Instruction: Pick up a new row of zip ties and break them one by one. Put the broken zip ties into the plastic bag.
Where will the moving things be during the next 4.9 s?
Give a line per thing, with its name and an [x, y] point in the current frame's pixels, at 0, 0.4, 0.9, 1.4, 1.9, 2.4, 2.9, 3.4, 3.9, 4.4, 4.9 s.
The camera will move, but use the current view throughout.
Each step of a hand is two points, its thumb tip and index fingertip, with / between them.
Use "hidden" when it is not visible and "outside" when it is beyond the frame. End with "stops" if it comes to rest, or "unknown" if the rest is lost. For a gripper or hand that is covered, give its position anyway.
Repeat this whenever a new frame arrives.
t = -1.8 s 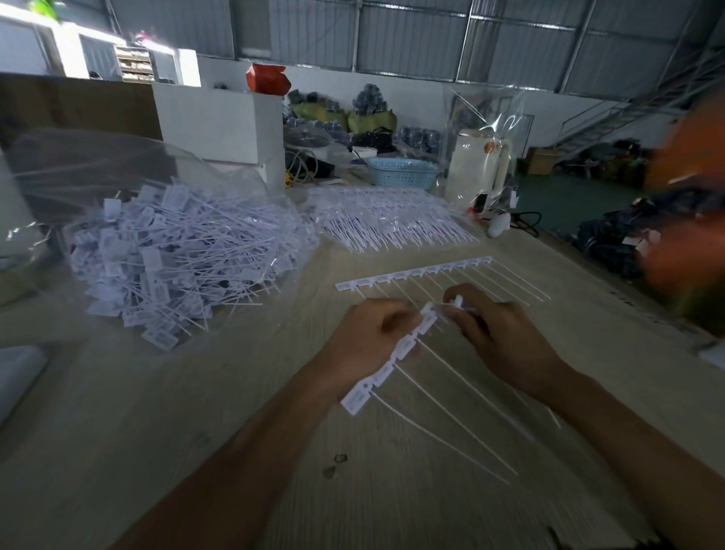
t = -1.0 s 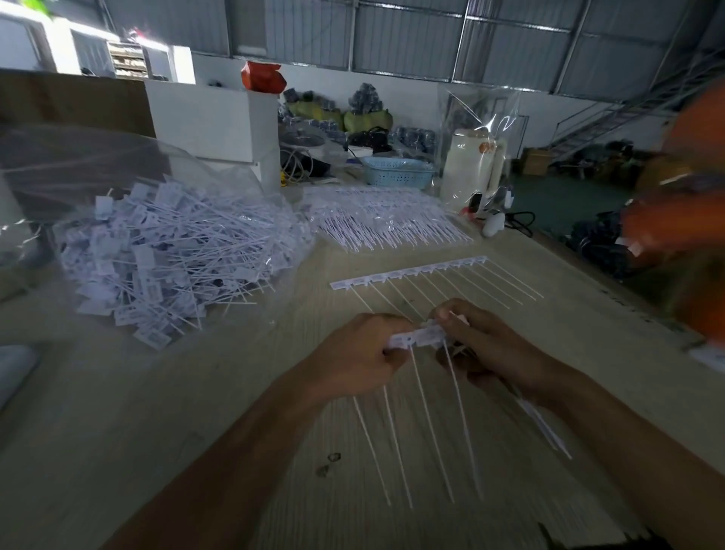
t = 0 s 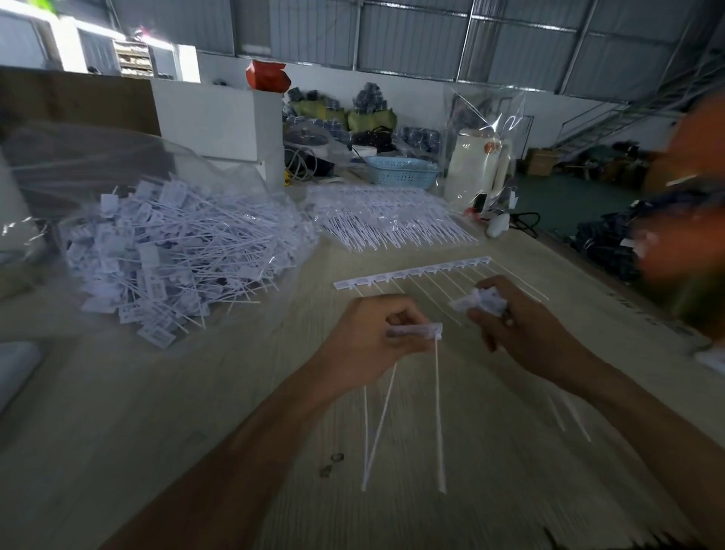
row of white zip ties: [421, 332] [432, 313] [452, 309] [463, 299] [531, 277] [451, 308] [441, 308] [486, 298] [363, 227] [92, 216] hidden
clear plastic bag of loose zip ties: [174, 247] [174, 247] [174, 247] [174, 247] [174, 247] [174, 247] [174, 247] [174, 247] [174, 247] [194, 242] [179, 244]
left hand: [432, 341]/[423, 333] [433, 333]/[420, 322] [412, 327]/[427, 302] [415, 317]/[430, 333] [408, 309]/[416, 303] [431, 320]/[422, 313] [401, 312]/[391, 323] [406, 294]/[413, 311] [226, 223]/[214, 219] [37, 218]/[34, 218] [21, 198]/outside
right hand: [473, 306]/[473, 299] [437, 302]/[430, 307] [445, 307]/[451, 303] [454, 313]/[460, 282] [513, 282]/[519, 281] [428, 308]/[425, 314] [429, 307]/[422, 304] [479, 290]/[471, 291] [344, 212]/[348, 216] [95, 227]/[85, 204] [137, 198]/[119, 169]

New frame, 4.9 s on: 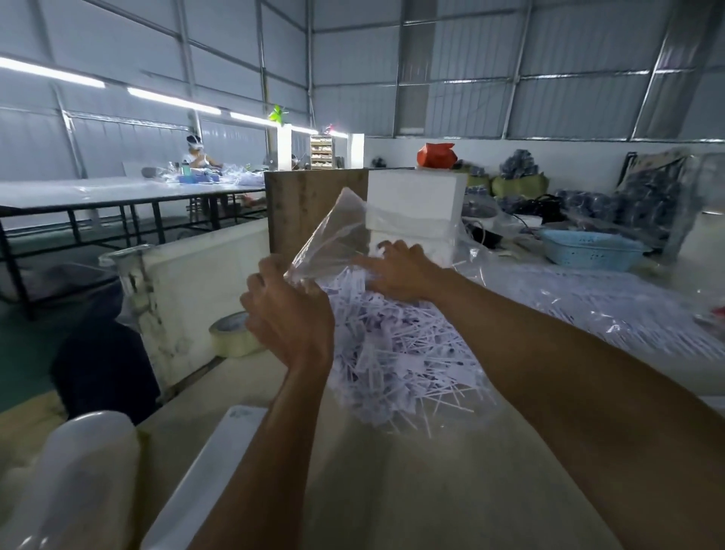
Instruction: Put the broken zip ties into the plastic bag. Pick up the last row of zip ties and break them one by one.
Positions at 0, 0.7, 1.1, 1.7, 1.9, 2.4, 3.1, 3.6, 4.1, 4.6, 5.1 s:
row of white zip ties: [714, 405] [714, 405] [710, 463] outside [610, 536] outside outside [633, 548] [595, 533] outside outside
left hand: [301, 283]/[280, 263] [443, 258]/[451, 234] [677, 469]/[651, 430] outside outside outside outside outside outside outside outside
right hand: [362, 279]/[350, 252] [661, 384]/[637, 372] outside outside outside outside outside outside outside outside outside

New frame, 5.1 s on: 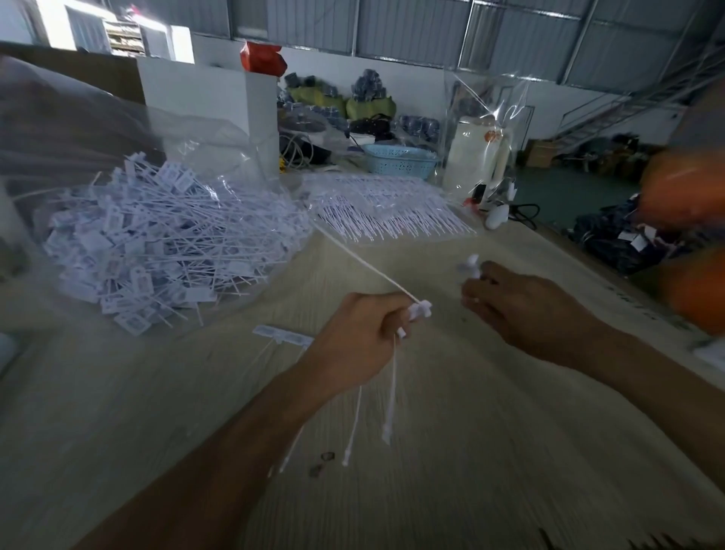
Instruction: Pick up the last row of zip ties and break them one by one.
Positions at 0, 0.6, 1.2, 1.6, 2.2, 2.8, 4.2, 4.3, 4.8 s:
row of white zip ties: [399, 333] [409, 310] [415, 322] [419, 305] [423, 311] [430, 299] [441, 293] [445, 292] [449, 291]
left hand: [400, 309]/[420, 311] [410, 319]/[420, 294] [416, 318]/[417, 322] [415, 315]/[414, 295] [419, 328]/[416, 329] [413, 314]/[410, 296] [405, 331]/[412, 317] [412, 326]/[414, 303] [392, 309]/[407, 324]
right hand: [467, 299]/[471, 299] [438, 292]/[440, 312] [469, 290]/[477, 299] [423, 307]/[414, 306] [436, 306]/[440, 306] [430, 298]/[436, 302] [429, 299]/[437, 302] [433, 290]/[441, 298] [442, 297]/[446, 294]

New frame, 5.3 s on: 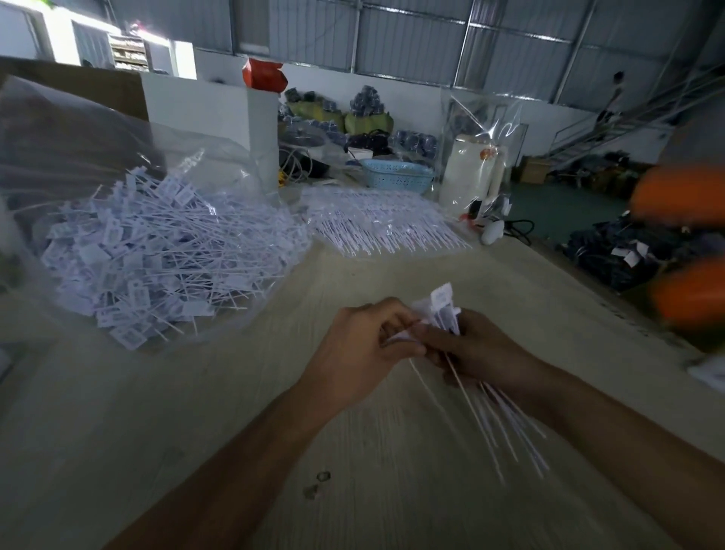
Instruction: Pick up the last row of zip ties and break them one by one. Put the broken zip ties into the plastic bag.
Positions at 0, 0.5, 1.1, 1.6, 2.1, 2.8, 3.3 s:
row of white zip ties: [439, 318] [451, 295] [467, 300] [399, 271] [119, 71] [90, 175] hidden
clear plastic bag of loose zip ties: [163, 244] [163, 244] [163, 244] [163, 244] [143, 244] [143, 240] [198, 221]
left hand: [425, 343]/[420, 323] [401, 330]/[407, 299] [389, 310]/[399, 310] [335, 288]/[359, 260] [35, 222]/outside outside [94, 224]/[75, 189]
right hand: [413, 323]/[423, 343] [425, 293]/[439, 309] [437, 302]/[431, 321] [360, 278]/[366, 293] [85, 79]/[62, 76] [120, 224]/[64, 175] [179, 293]/[127, 262]

